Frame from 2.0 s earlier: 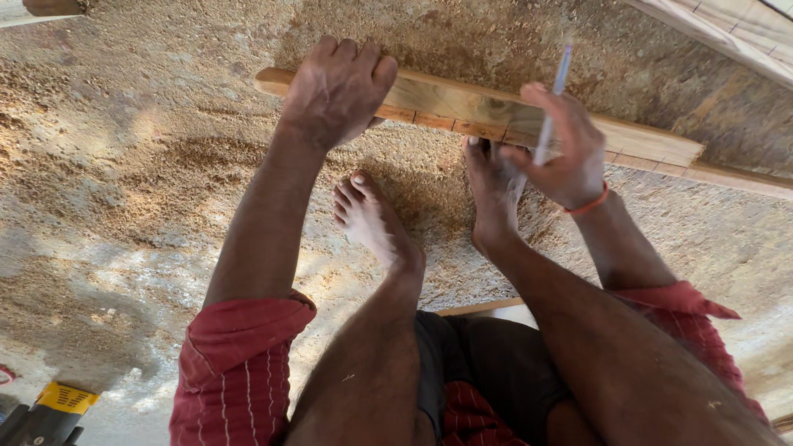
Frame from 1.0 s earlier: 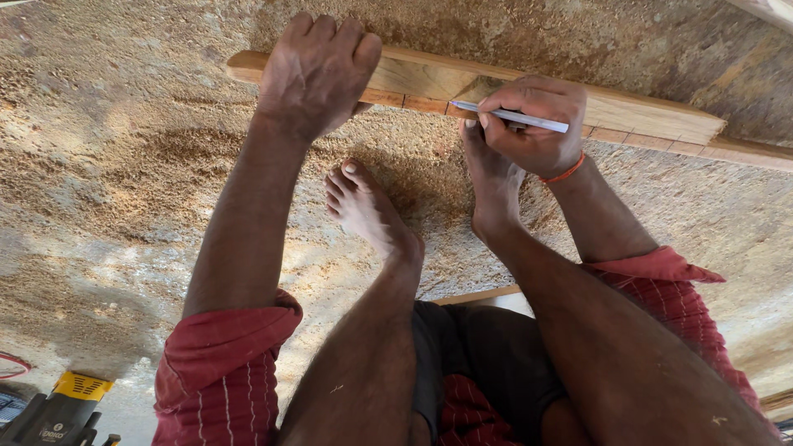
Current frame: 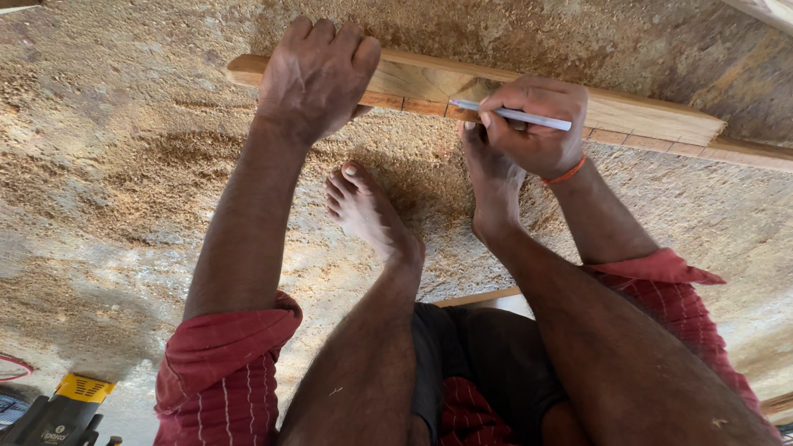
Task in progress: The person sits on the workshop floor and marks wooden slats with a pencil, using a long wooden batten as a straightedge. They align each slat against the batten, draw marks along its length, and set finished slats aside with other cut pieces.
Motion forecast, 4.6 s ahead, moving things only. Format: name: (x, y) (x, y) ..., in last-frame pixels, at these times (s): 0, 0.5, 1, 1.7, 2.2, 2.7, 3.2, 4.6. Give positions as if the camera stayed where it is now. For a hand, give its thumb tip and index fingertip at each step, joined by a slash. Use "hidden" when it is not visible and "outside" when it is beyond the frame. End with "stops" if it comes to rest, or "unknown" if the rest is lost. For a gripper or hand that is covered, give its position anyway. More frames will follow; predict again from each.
blue and white pen: (511, 114) (519, 103) (463, 107) (470, 102) (468, 106) (469, 103) (484, 88) (536, 98)
wooden slat with a dark knot: (518, 93) (517, 89) (531, 99) (529, 100) (530, 100) (530, 98) (531, 98) (582, 105)
long brown marked batten: (619, 140) (619, 140) (619, 140) (619, 140) (619, 140) (619, 140) (619, 140) (672, 142)
left hand: (359, 87)/(354, 54) (358, 79)/(357, 52) (365, 92)/(363, 47) (369, 97)/(365, 48) (368, 91)/(367, 46) (370, 100)/(368, 47) (367, 95)/(366, 48) (398, 114)/(393, 48)
right hand: (486, 107)/(488, 102) (495, 99)/(497, 94) (437, 103)/(436, 95) (449, 96)/(443, 91) (447, 99)/(441, 95) (448, 99)/(442, 94) (454, 84)/(451, 81) (508, 127)/(519, 80)

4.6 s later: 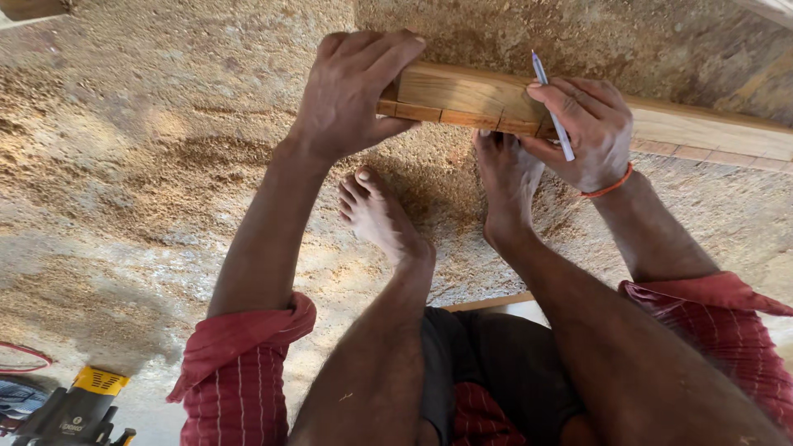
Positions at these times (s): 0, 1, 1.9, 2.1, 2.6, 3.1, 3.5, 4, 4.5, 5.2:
blue and white pen: (553, 105) (560, 103) (513, 122) (511, 120) (510, 120) (507, 121) (510, 115) (563, 97) (539, 130) (641, 137)
left hand: (412, 120)/(410, 55) (420, 97)/(422, 60) (416, 104)/(420, 62) (415, 105)/(420, 61) (418, 103)/(421, 60) (415, 101)/(421, 58) (415, 107)/(420, 59) (413, 101)/(418, 64) (412, 104)/(417, 61) (411, 97)/(410, 68)
right hand: (523, 134)/(536, 88) (525, 128)/(541, 84) (486, 117)/(494, 114) (484, 116)/(489, 112) (484, 113)/(491, 110) (484, 114)/(492, 112) (486, 111)/(494, 109) (538, 88)/(539, 85) (513, 116)/(519, 116) (625, 121)/(633, 121)

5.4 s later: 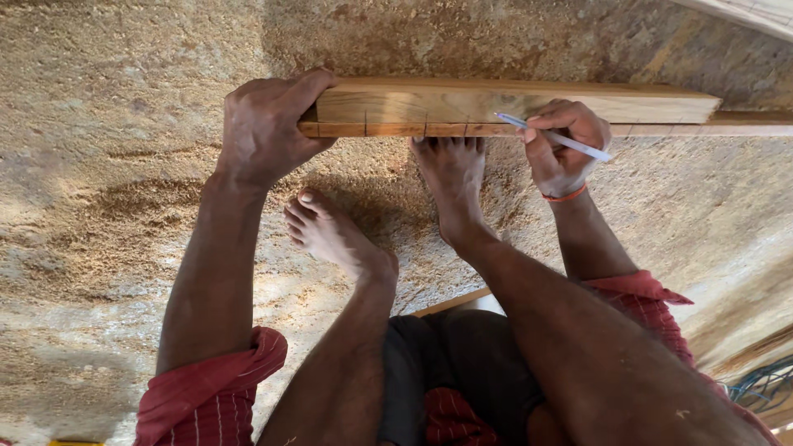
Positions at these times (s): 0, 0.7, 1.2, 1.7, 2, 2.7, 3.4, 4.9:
blue and white pen: (553, 136) (577, 127) (655, 107) (667, 110) (635, 82) (537, 120) (598, 129) (652, 103)
wooden slat with a dark knot: (514, 102) (512, 103) (510, 105) (488, 100) (432, 74) (451, 65) (434, 65) (257, 66)
left hand: (340, 112)/(332, 85) (338, 111)/(327, 86) (339, 115)/(328, 85) (325, 107)/(319, 83) (284, 103)/(243, 58) (283, 88)/(277, 62) (256, 88)/(254, 69) (68, 105)/outside
right hand: (532, 124)/(539, 125) (558, 111)/(561, 113) (637, 96)/(650, 78) (660, 88)/(669, 74) (631, 79)/(632, 57) (536, 103)/(536, 104) (604, 116)/(602, 111) (637, 89)/(639, 84)

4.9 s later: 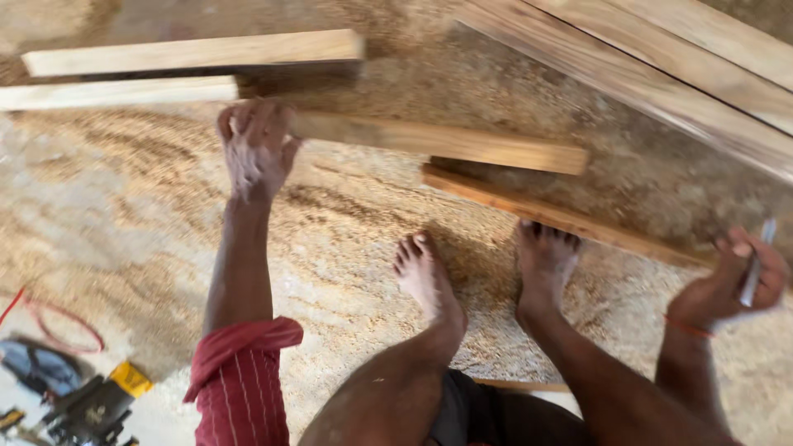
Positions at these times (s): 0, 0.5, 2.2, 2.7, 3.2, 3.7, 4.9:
blue and white pen: (757, 263) (734, 247) hidden outside outside outside outside
wooden slat with a dark knot: (415, 140) (319, 123) (125, 124) stops
left hand: (308, 129)/(292, 101) (341, 114)/(359, 97) (446, 2)/outside (439, 3)/outside outside outside (440, 10)/outside
right hand: (742, 247)/(745, 243) (716, 238)/(714, 232) unknown

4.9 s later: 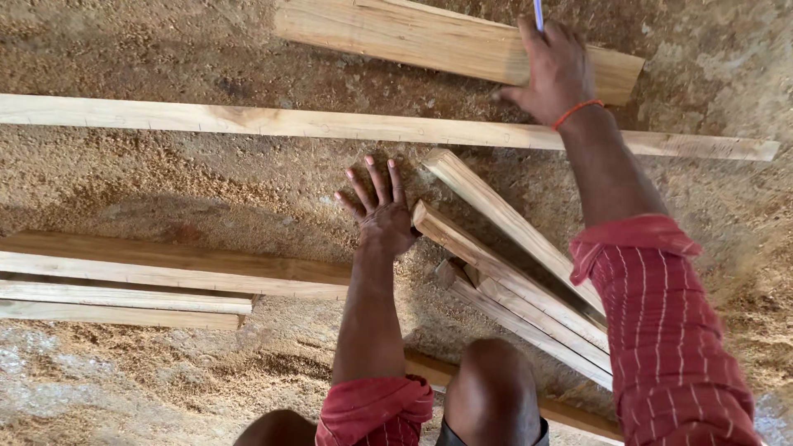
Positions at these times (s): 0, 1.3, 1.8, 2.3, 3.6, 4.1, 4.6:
blue and white pen: (539, 15) outside hidden hidden hidden hidden hidden
wide pale wooden plank: (458, 47) (512, 271) stops
left hand: (419, 235)/(392, 160) (426, 226)/(392, 161) (423, 215)/(397, 158) (418, 210)/(397, 162) (415, 215)/(397, 162) (419, 204)/(397, 164) (426, 222)/(398, 155)
right hand: (480, 94)/(511, 3) (545, 78)/(607, 5) unknown

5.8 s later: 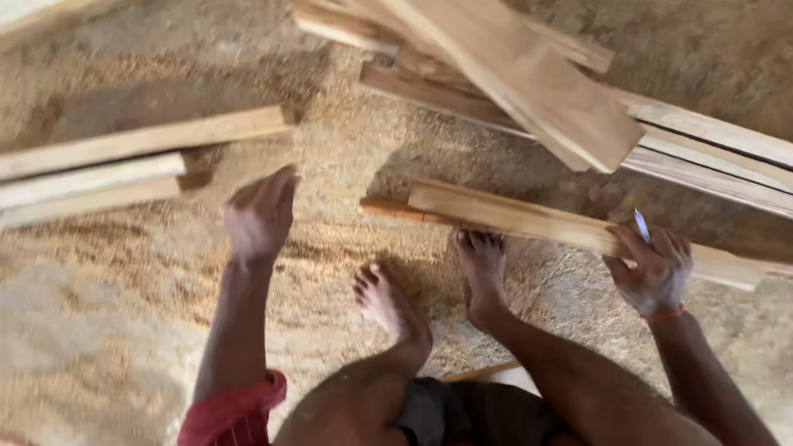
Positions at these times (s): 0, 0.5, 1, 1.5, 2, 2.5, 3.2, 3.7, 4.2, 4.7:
blue and white pen: (642, 227) (583, 187) (460, 229) (468, 215) (534, 197) (544, 198) (547, 204) stops
pale wooden slat: (582, 232) (528, 209) (517, 213) (517, 213) (523, 210) (528, 212) stops
left hand: (282, 171)/(286, 155) (320, 237)/(319, 231) (448, 312)/(465, 298) (361, 243)/(329, 210) (397, 222)/(388, 185) (401, 217)/(398, 189) (401, 214)/(402, 184) (401, 213)/(404, 187) (414, 210)/(420, 181) (414, 198)/(418, 181)
right hand: (608, 251)/(615, 228) (560, 223)/(563, 199) (475, 252)/(450, 251) (461, 249)/(450, 244) (497, 222)/(506, 195) (504, 228)/(515, 200) (507, 234)/(517, 203) stops

